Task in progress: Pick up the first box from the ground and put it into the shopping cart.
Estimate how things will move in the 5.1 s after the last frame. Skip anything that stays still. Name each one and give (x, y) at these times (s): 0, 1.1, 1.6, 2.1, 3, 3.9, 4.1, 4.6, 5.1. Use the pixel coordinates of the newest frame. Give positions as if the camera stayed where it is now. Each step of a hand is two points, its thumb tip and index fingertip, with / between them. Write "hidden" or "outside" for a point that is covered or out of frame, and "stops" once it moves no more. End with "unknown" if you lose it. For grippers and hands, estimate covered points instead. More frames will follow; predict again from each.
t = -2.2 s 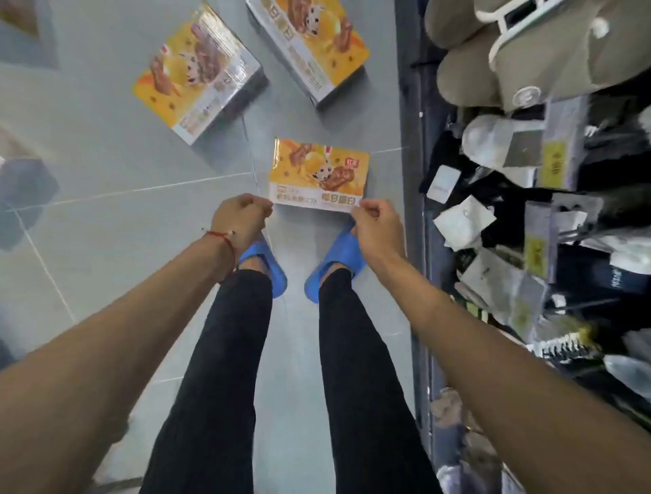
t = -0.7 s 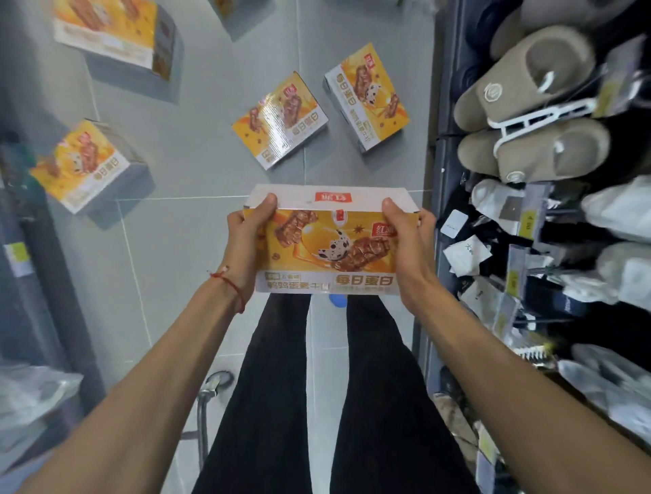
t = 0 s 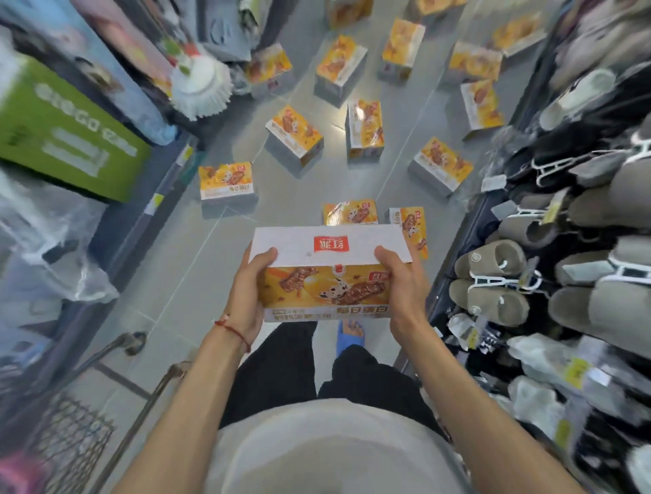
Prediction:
yellow and white snack box: (328, 271) outside outside outside outside outside outside outside outside
left hand: (278, 251)/(284, 244) outside outside outside outside outside outside outside outside
right hand: (378, 250)/(393, 233) outside outside outside outside outside outside outside outside

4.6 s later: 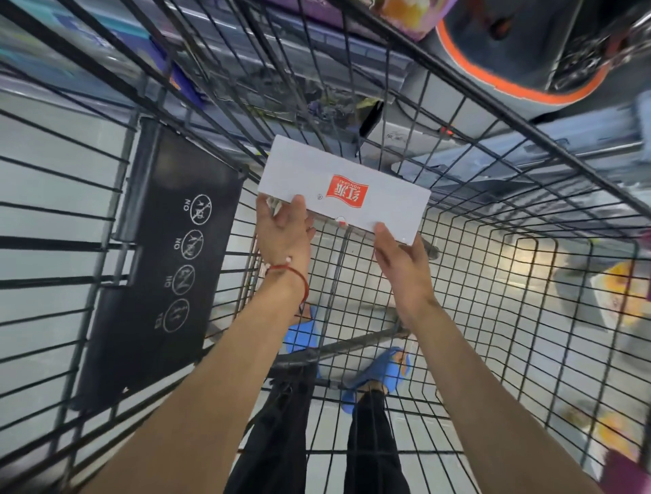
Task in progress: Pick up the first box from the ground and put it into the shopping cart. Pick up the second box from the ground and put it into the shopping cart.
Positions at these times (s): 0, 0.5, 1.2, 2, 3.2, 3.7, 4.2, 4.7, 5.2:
yellow and white snack box: (344, 190) (339, 186) (319, 174) stops
yellow and white snack box: (599, 443) (599, 443) (599, 443) (599, 443) (599, 443) (599, 443) (599, 443) (628, 458) outside
left hand: (301, 201)/(273, 191) (309, 228)/(302, 217) outside outside outside outside (633, 440)/(599, 419) (647, 439)/(643, 438) outside
right hand: (376, 223)/(385, 213) (380, 237)/(392, 219) outside outside outside outside (630, 465)/(621, 463) outside/(649, 478) outside

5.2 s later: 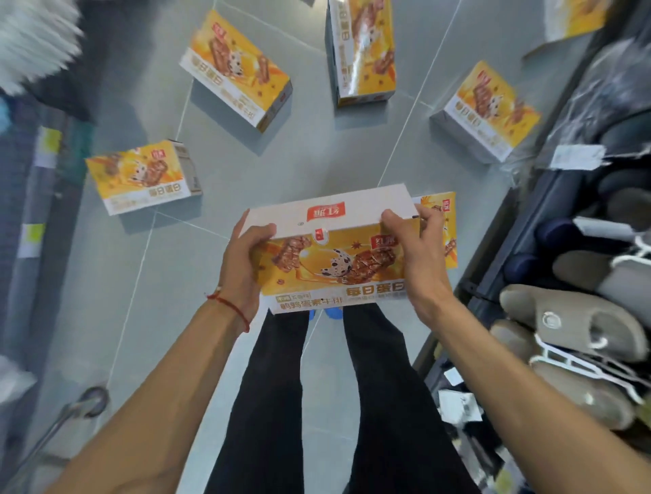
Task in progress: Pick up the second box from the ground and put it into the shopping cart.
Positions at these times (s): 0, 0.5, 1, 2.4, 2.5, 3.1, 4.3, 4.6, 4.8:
yellow and white snack box: (334, 251) (225, 376) outside outside outside outside outside outside outside
left hand: (279, 233)/(278, 222) (22, 395)/(52, 296) unknown
right hand: (387, 214)/(403, 206) (330, 434)/(379, 268) unknown

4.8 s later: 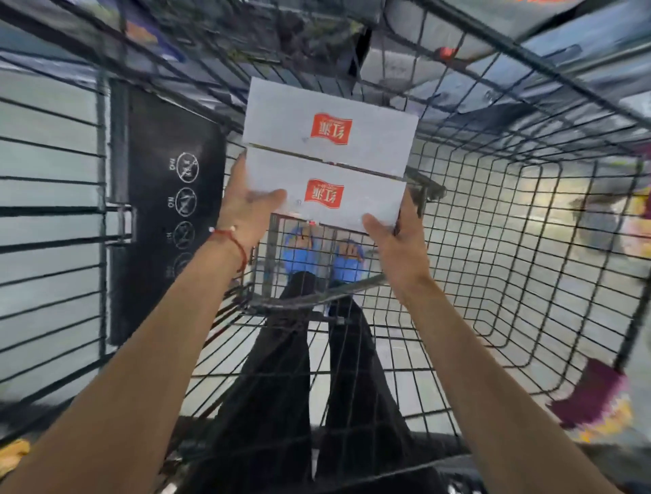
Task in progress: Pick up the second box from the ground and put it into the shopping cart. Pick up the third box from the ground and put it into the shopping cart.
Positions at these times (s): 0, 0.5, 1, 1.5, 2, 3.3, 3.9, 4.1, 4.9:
left hand: (282, 197)/(261, 157) (280, 197)/(250, 151) (276, 204)/(254, 187) (315, 271)/(297, 231) outside outside outside outside outside
right hand: (367, 220)/(390, 185) (364, 219)/(390, 183) (348, 233)/(384, 207) (436, 373)/(438, 354) outside outside outside outside (623, 458)/(601, 456)

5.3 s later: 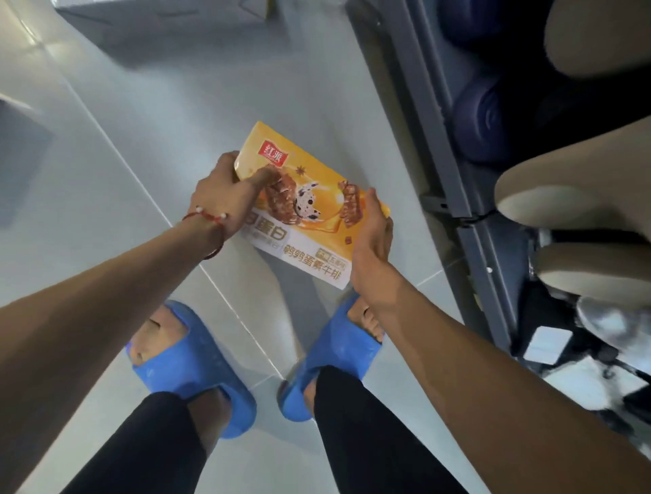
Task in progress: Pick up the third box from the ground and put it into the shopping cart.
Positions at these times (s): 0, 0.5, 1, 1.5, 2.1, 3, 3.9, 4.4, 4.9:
yellow and white snack box: (308, 207) (280, 287) hidden hidden hidden hidden hidden hidden outside
left hand: (274, 168)/(251, 157) (204, 224)/(177, 232) unknown
right hand: (363, 187)/(361, 208) (378, 223)/(380, 257) unknown

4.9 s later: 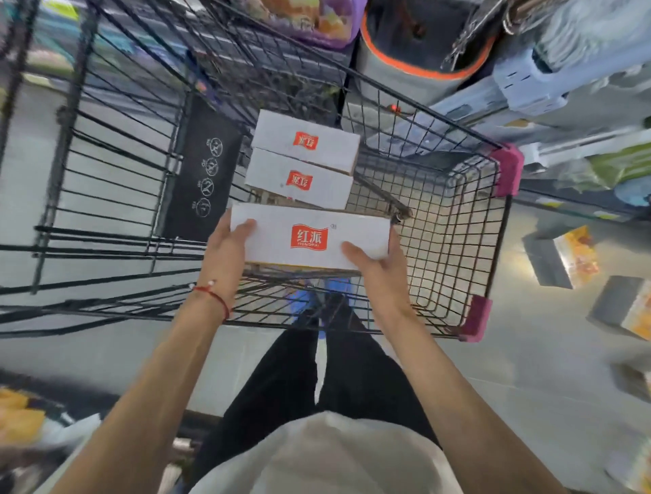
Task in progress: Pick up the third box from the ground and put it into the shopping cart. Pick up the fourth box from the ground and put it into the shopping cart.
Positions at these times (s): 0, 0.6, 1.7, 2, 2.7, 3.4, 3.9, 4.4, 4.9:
yellow and white snack box: (309, 239) (296, 226) (292, 222) (291, 220) (288, 217) (288, 217) hidden hidden hidden
left hand: (254, 225)/(251, 209) (272, 205)/(250, 197) (258, 225)/(244, 206) (261, 223)/(248, 203) (404, 308)/(421, 298) outside outside outside outside
right hand: (344, 248)/(365, 223) (317, 238)/(340, 221) (307, 234)/(330, 221) (312, 235)/(330, 223) (480, 402)/(496, 388) outside outside outside outside

